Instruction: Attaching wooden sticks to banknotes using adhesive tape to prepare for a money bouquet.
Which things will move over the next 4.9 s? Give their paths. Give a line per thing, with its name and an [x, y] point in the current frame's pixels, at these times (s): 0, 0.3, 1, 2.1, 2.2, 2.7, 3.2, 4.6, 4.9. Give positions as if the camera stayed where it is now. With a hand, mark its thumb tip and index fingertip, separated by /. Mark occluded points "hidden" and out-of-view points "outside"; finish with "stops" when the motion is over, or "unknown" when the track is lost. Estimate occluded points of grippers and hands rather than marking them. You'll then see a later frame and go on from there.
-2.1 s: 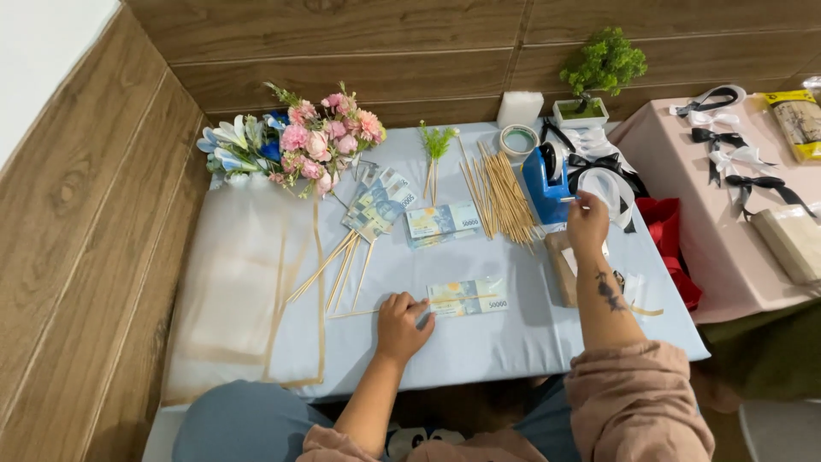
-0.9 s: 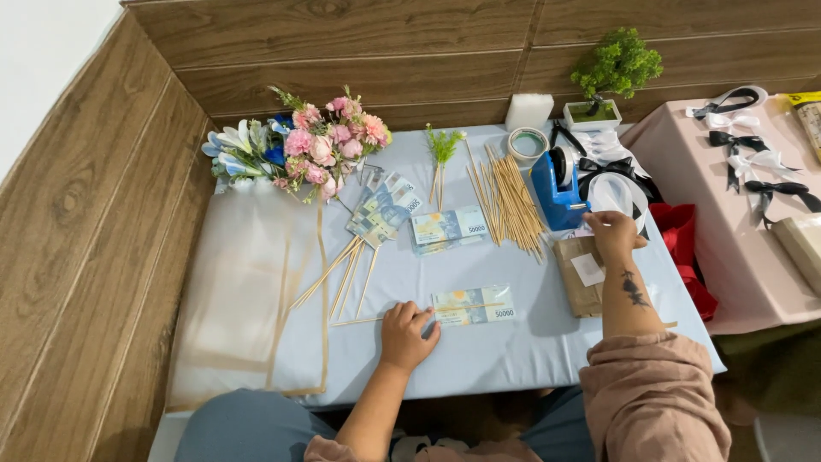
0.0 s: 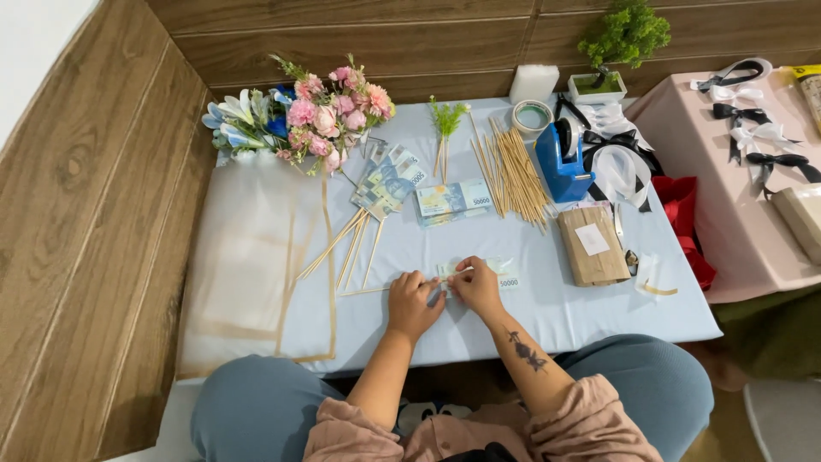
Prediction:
left hand: [443, 293]/[438, 284] [441, 294]/[438, 283] [442, 294]/[437, 284] [431, 287]/[433, 279] [429, 287]/[437, 275] [457, 305]/[455, 299] [419, 296]/[421, 294] [372, 247]/[358, 240] [369, 245]/[360, 242]
right hand: [451, 280]/[458, 272] [443, 284]/[454, 275] [443, 281]/[445, 279] [520, 269]/[530, 248] [524, 272]/[524, 260] [506, 283]/[503, 280] [544, 264]/[545, 261] stops

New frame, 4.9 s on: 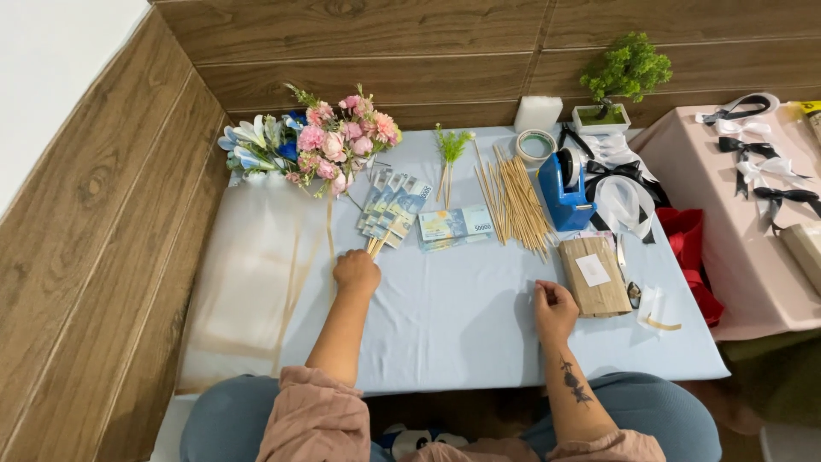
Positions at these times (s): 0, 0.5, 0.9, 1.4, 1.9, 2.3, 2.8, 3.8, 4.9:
bunch of banknotes on sticks: [389, 223] [393, 220] [393, 219] [394, 220] [391, 222] [394, 193] [390, 202] stops
blue banknote: [455, 223] [455, 223] [455, 223] [455, 223] [455, 223] [455, 223] [455, 223] [453, 225] [482, 298]
left hand: [370, 265]/[361, 262] [369, 262]/[364, 261] [372, 256]/[368, 256] [376, 257]/[369, 255] [377, 257]/[366, 259] [375, 234]/[371, 238] [395, 247]/[390, 234] [380, 300]/[374, 283] [377, 301]/[386, 289]
right hand: [538, 288]/[538, 284] [540, 288]/[539, 284] [540, 287]/[539, 285] [539, 288]/[539, 284] [539, 288]/[538, 285] [539, 288]/[538, 284] [537, 288]/[537, 285] [483, 244]/[472, 223] [503, 317]/[503, 296]

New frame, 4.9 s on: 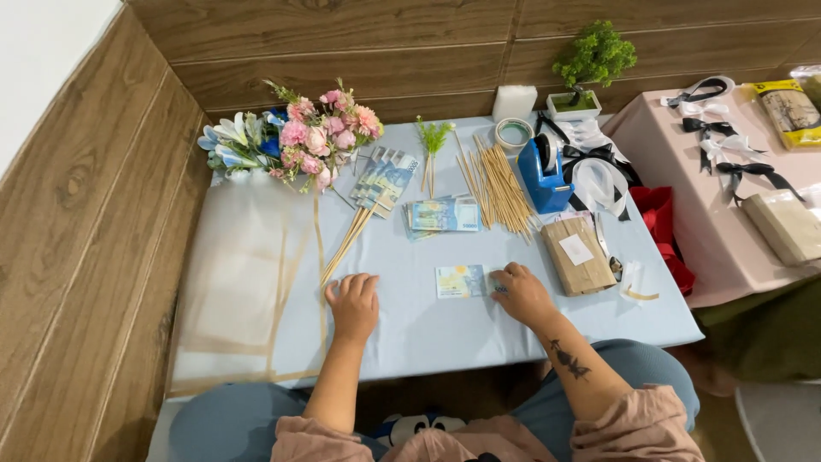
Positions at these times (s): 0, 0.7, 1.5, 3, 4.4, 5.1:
wooden stick: hidden hidden hidden hidden [454, 268] [440, 282]
left hand: [371, 289]/[379, 277] [437, 305]/[444, 289] [420, 279]/[413, 261] [440, 303]/[446, 292] [409, 250]/[409, 247] [427, 286]/[432, 285]
right hand: [495, 296]/[493, 276] [533, 238]/[527, 231] [518, 256]/[516, 254] [520, 233]/[520, 228] [502, 272]/[500, 270] [488, 286]/[484, 271]

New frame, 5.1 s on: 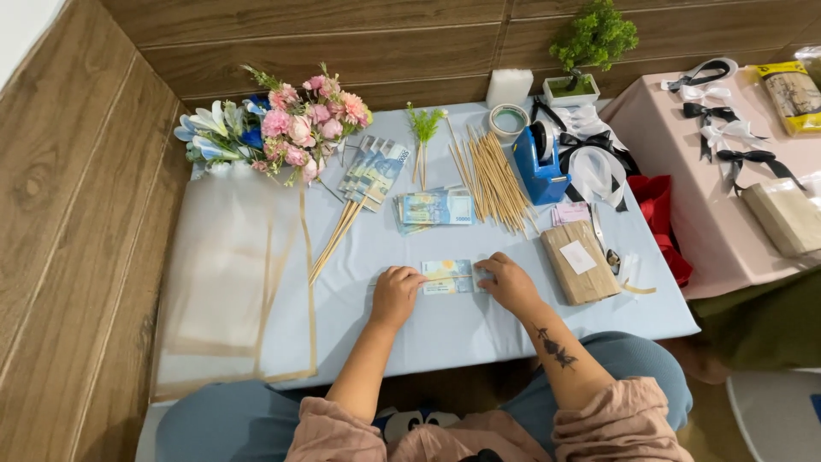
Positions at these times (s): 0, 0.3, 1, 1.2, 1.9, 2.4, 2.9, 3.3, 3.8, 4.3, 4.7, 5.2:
piece of clear tape: hidden hidden hidden hidden hidden [557, 177] [561, 179] [541, 207] [485, 262] [480, 265] [475, 269] [471, 272]
right hand: [482, 284]/[479, 268] [483, 285]/[476, 272] [481, 282]/[474, 278] [485, 280]/[476, 272] [563, 165]/[566, 173] [564, 175]/[571, 181] [563, 186]/[566, 186] [543, 197]/[543, 194] [474, 270]/[481, 248] [469, 273]/[480, 261] [467, 277]/[480, 267] [466, 277]/[468, 271]

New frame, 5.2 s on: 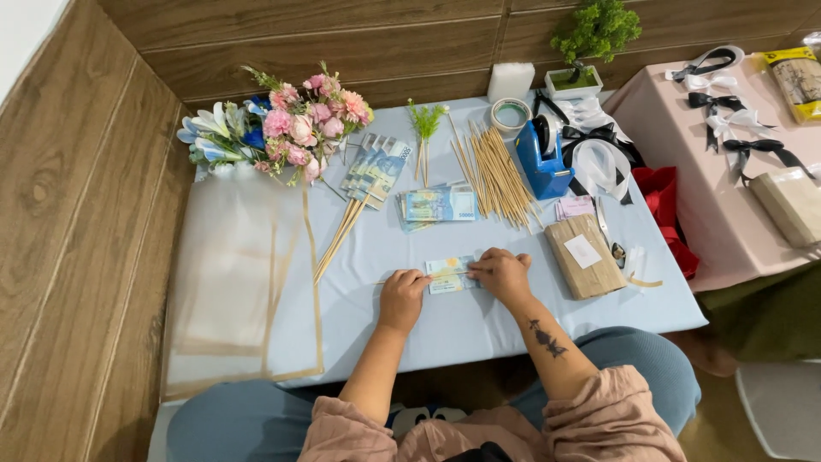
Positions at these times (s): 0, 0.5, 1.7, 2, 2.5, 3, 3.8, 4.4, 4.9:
piece of clear tape: hidden hidden [565, 179] [547, 194] [498, 237] [475, 255] [445, 268] [433, 271] [432, 271]
right hand: [469, 275]/[471, 269] [575, 163]/[576, 161] [567, 184]/[568, 185] [549, 190]/[552, 181] [499, 236]/[500, 225] [471, 252]/[471, 248] [446, 271]/[446, 270] [433, 273]/[436, 272] [430, 281]/[434, 275]

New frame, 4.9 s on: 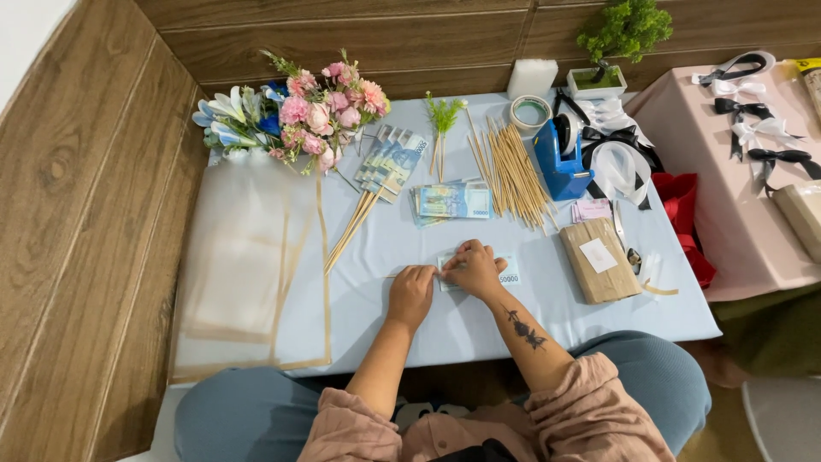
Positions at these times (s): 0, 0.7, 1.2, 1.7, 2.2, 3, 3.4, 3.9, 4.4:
blue banknote: [478, 271] [478, 271] [478, 271] [478, 271] [475, 269] [467, 274] [468, 274] [466, 276] [495, 263]
left hand: [428, 275]/[435, 273] [430, 275]/[438, 273] [431, 275]/[440, 274] [429, 275]/[442, 275] [429, 272]/[430, 271] [442, 306]/[443, 275] [444, 310]/[439, 270] [419, 278]/[421, 265] [440, 289]/[439, 288]
right hand: [444, 277]/[448, 272] [448, 277]/[450, 273] [448, 277]/[448, 275] [492, 251]/[487, 237] [498, 292]/[491, 263] [491, 279]/[475, 277] [508, 276]/[495, 288] [532, 255]/[530, 244] [489, 262]/[502, 250]

